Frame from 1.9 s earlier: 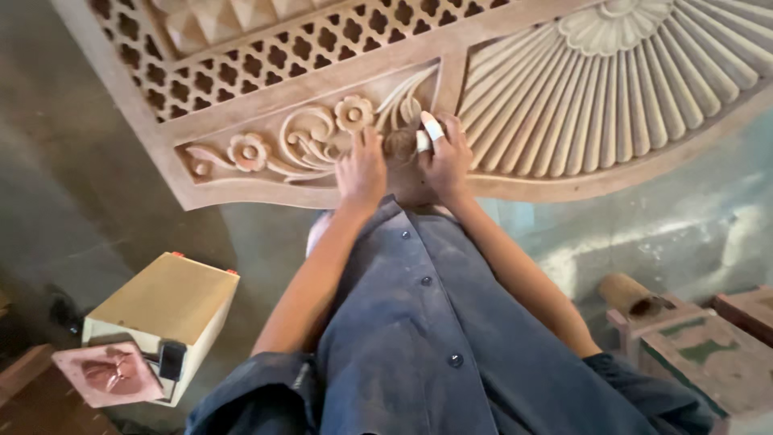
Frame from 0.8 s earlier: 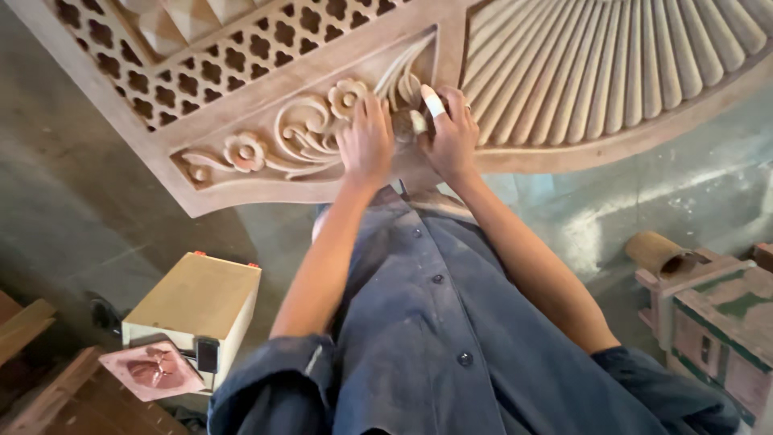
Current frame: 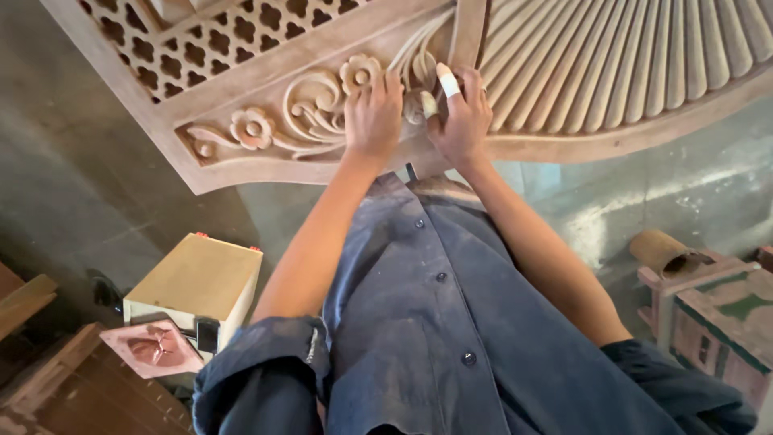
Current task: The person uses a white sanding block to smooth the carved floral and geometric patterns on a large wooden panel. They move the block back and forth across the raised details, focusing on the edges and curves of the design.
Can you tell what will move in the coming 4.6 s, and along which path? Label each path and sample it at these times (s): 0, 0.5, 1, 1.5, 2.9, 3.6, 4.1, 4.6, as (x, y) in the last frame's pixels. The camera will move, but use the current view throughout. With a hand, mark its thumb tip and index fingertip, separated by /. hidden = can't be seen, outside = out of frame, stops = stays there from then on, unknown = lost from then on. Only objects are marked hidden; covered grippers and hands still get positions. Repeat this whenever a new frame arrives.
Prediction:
small folded piece of sandpaper: hidden hidden hidden hidden hidden hidden (296, 152) (301, 115)
left hand: (385, 101)/(383, 91) (378, 126)/(383, 115) (372, 141)/(376, 119) (348, 153)/(351, 142) (323, 153)/(317, 140) (319, 152)/(323, 147) (293, 151)/(287, 148) (276, 123)/(283, 133)
right hand: (428, 99)/(442, 66) (427, 99)/(443, 67) (427, 94)/(444, 63) (423, 98)/(440, 66) (420, 102)/(431, 68) (415, 97)/(429, 66) (416, 96)/(429, 66) (349, 108)/(344, 79)

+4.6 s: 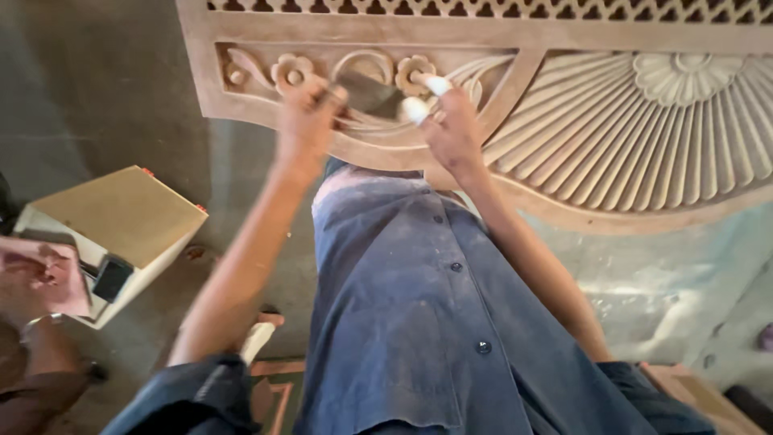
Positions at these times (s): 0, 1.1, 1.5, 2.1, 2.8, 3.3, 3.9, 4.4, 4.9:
small folded piece of sandpaper: (370, 95) (350, 122) (358, 124) (371, 128) (346, 125) hidden hidden (336, 97) (317, 104)
left hand: (342, 93)/(343, 104) (334, 174)/(333, 166) (335, 171)/(338, 164) (339, 167)/(342, 160) (322, 161)/(331, 154) (320, 162)/(326, 155) (322, 157)/(328, 150) (324, 157)/(333, 152) (326, 156)/(335, 151)
right hand: (416, 108)/(424, 81) (367, 129)/(352, 115) (428, 131)/(419, 114) (389, 142)/(383, 132) (356, 139)/(347, 120) (349, 127)/(347, 119) (371, 124)/(364, 114) (356, 109)/(339, 105) (340, 109)/(326, 100)

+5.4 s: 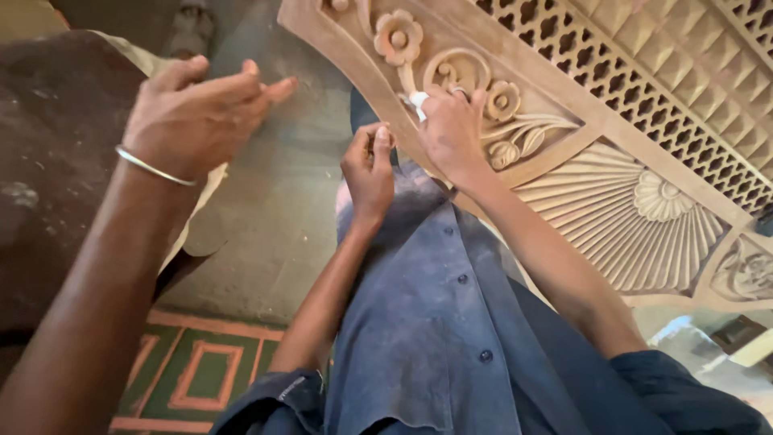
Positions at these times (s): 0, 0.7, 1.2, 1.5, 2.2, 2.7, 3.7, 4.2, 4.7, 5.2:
small folded piece of sandpaper: (409, 100) (411, 94) (413, 90) (414, 87) (408, 82) (405, 80) (394, 112) (397, 111) (396, 94) (371, 64)
left hand: (381, 133)/(388, 132) (374, 133)/(383, 133) (369, 135)/(376, 130) (373, 135)/(380, 131) (383, 150)/(390, 147) outside (429, 34)/outside (420, 20)/outside (370, 5)/outside (369, 3)/outside
right hand: (419, 110)/(406, 94) (416, 112)/(407, 105) (421, 97)/(413, 89) (432, 99)/(417, 84) (406, 117)/(405, 103) (413, 125)/(416, 113) (400, 131)/(398, 124) (406, 125)/(405, 122) (394, 103)/(397, 99) (375, 92)/(381, 66)

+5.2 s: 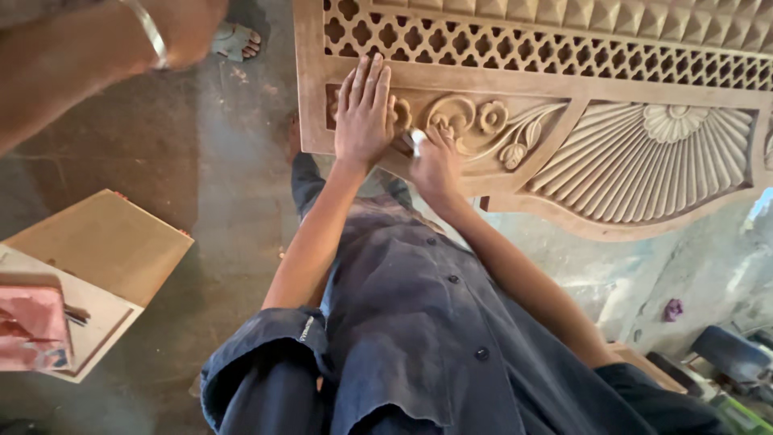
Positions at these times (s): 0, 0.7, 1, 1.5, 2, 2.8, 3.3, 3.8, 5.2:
small folded piece of sandpaper: (408, 141) (408, 137) (409, 135) (433, 138) (425, 133) (443, 119) (358, 116) (356, 120) (402, 139)
left hand: (389, 100)/(382, 70) (387, 96)/(382, 64) (381, 91)/(371, 54) (393, 103)/(387, 64) (390, 112)/(389, 71) (444, 108)/(449, 99) (369, 130)/(360, 119) (368, 129)/(357, 126) (410, 154)/(405, 138)
right hand: (420, 160)/(416, 139) (444, 160)/(445, 156) (419, 151)/(421, 144) (435, 133)/(429, 127) (425, 134)/(428, 129) (450, 110)/(472, 63) (447, 96)/(463, 56) (443, 94)/(445, 68) (436, 93)/(445, 62)

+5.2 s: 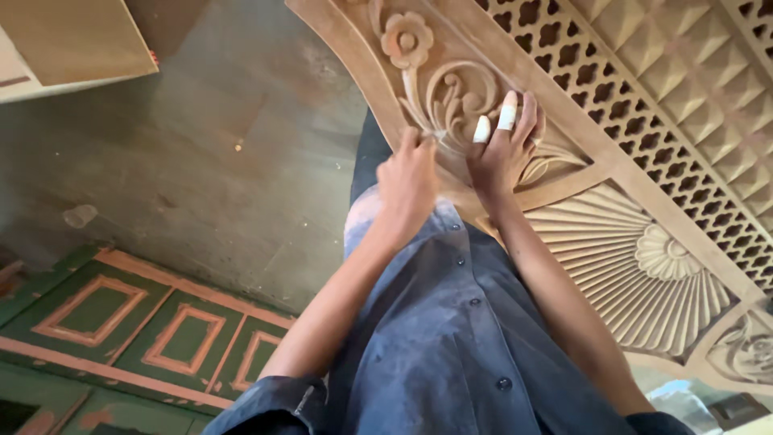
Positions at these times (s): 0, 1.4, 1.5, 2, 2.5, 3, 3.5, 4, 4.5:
small folded piece of sandpaper: (426, 137) (450, 69) (447, 72) (457, 61) (460, 61) (464, 61) (451, 69) (483, 78) hidden
left hand: (424, 156)/(429, 138) (438, 93)/(440, 64) (432, 88)/(438, 66) (440, 82)/(448, 52) (426, 69)/(438, 46) (449, 63)/(454, 51) (449, 62)/(456, 48) (467, 83)/(479, 60) (451, 91)/(465, 65)
right hand: (485, 115)/(513, 92) (483, 111)/(510, 86) (484, 112)/(511, 87) (484, 110)/(510, 86) (505, 119)/(523, 97) (524, 123)/(545, 101) (527, 122)/(548, 99) (526, 125)/(548, 98) (514, 132)/(540, 101)

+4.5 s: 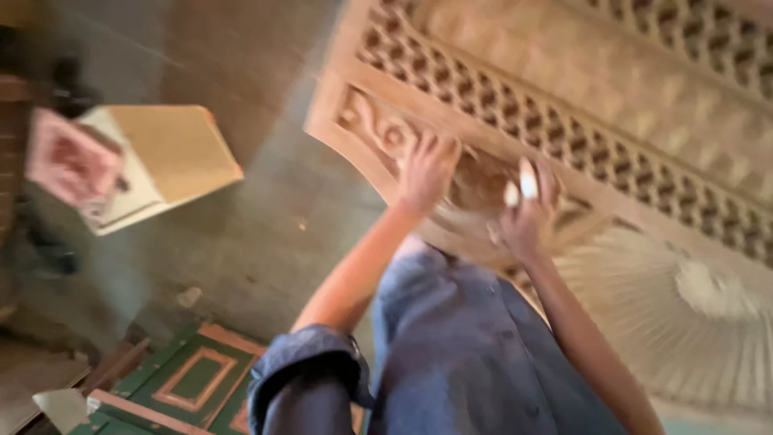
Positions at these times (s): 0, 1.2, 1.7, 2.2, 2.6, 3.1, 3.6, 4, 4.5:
left hand: (449, 167)/(456, 145) (435, 167)/(432, 155) (446, 161)/(448, 147) (457, 173)/(458, 159) (479, 188)/(485, 174) (460, 175)/(470, 163) (466, 183)/(476, 161) (461, 179)/(473, 163) (486, 175)/(494, 157)
right hand: (511, 190)/(526, 161) (505, 197)/(519, 172) (505, 192)/(519, 170) (506, 190)/(520, 168) (508, 188)/(521, 166) (509, 187)/(520, 167) (508, 188)/(518, 164) (507, 185)/(519, 163) (583, 210)/(604, 194)

